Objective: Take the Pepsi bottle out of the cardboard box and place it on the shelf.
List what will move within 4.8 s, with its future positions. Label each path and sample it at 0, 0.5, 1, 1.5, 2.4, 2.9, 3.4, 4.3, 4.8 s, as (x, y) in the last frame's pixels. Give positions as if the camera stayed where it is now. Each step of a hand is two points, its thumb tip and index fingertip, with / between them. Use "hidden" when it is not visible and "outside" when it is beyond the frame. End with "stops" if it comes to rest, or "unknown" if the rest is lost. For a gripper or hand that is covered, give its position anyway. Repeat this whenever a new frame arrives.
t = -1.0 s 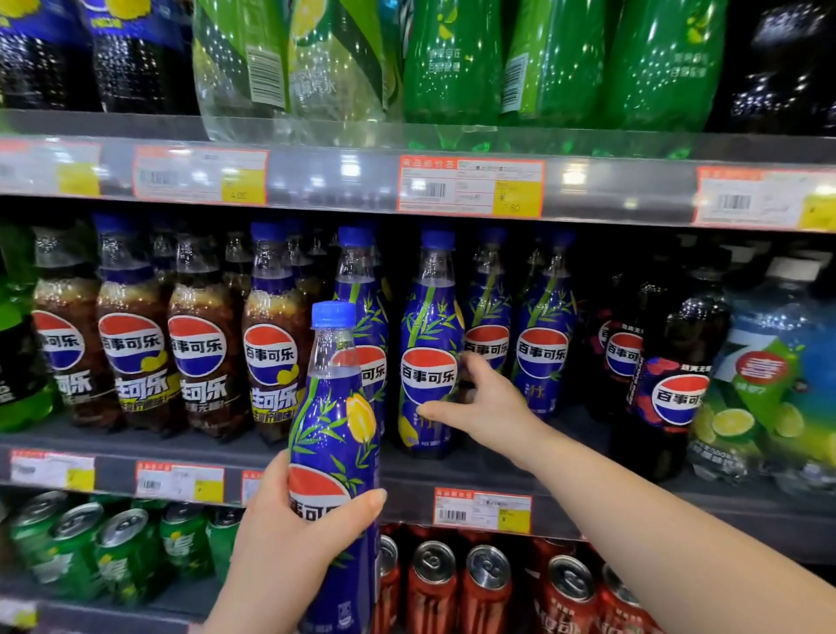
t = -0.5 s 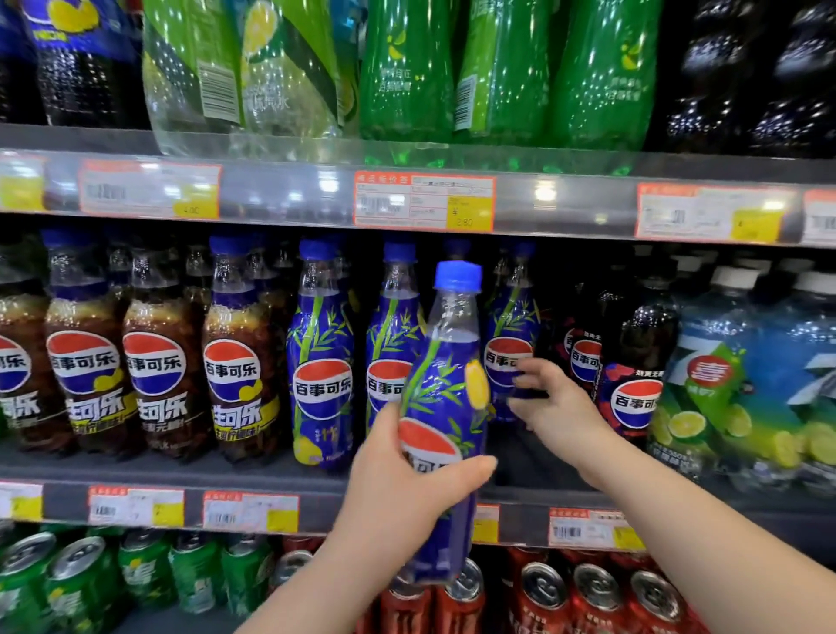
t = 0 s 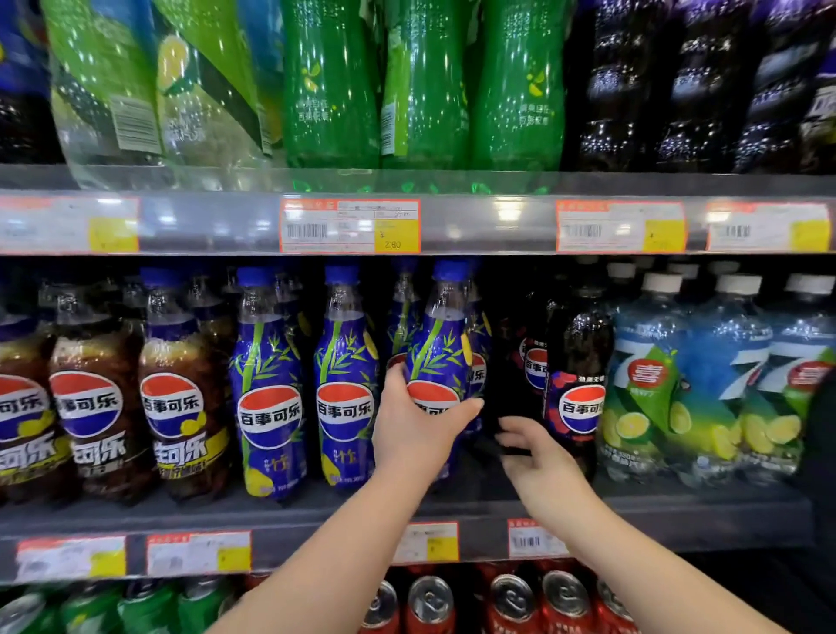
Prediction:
blue bamboo-print Pepsi bottle: (440, 373) (441, 382) (432, 381) (424, 378) (412, 379) stops
blue bamboo-print Pepsi bottle: (475, 350) (475, 350) (475, 350) (475, 350) (475, 350) (478, 357) (479, 371) (487, 375) (484, 378)
left hand: (484, 398)/(413, 359) (479, 399)/(403, 349) (475, 405)/(404, 351) (361, 503)/(335, 446) (313, 459)/(270, 378) (312, 462)/(273, 382) (313, 460)/(269, 380) (313, 470)/(243, 390) (310, 471)/(246, 390)
right hand: (507, 459)/(493, 423) (470, 448)/(475, 403) (419, 455)/(435, 400) (415, 452)/(429, 395) (462, 372)/(478, 342) (448, 379)/(472, 345) (455, 407)/(479, 353) (459, 455)/(476, 399) (458, 463)/(478, 400)

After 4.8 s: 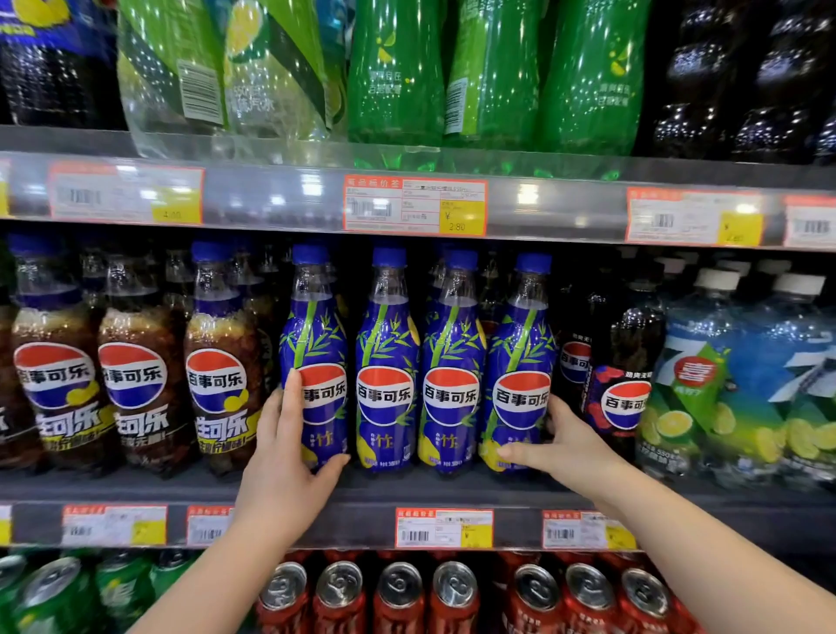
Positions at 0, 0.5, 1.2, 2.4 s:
left hand: (345, 453)/(289, 370) (347, 457)/(293, 370) (369, 439)/(314, 361) (395, 489)/(364, 402)
right hand: (494, 452)/(513, 391) (494, 449)/(512, 397) (611, 418)/(632, 401) (580, 437)/(604, 388)

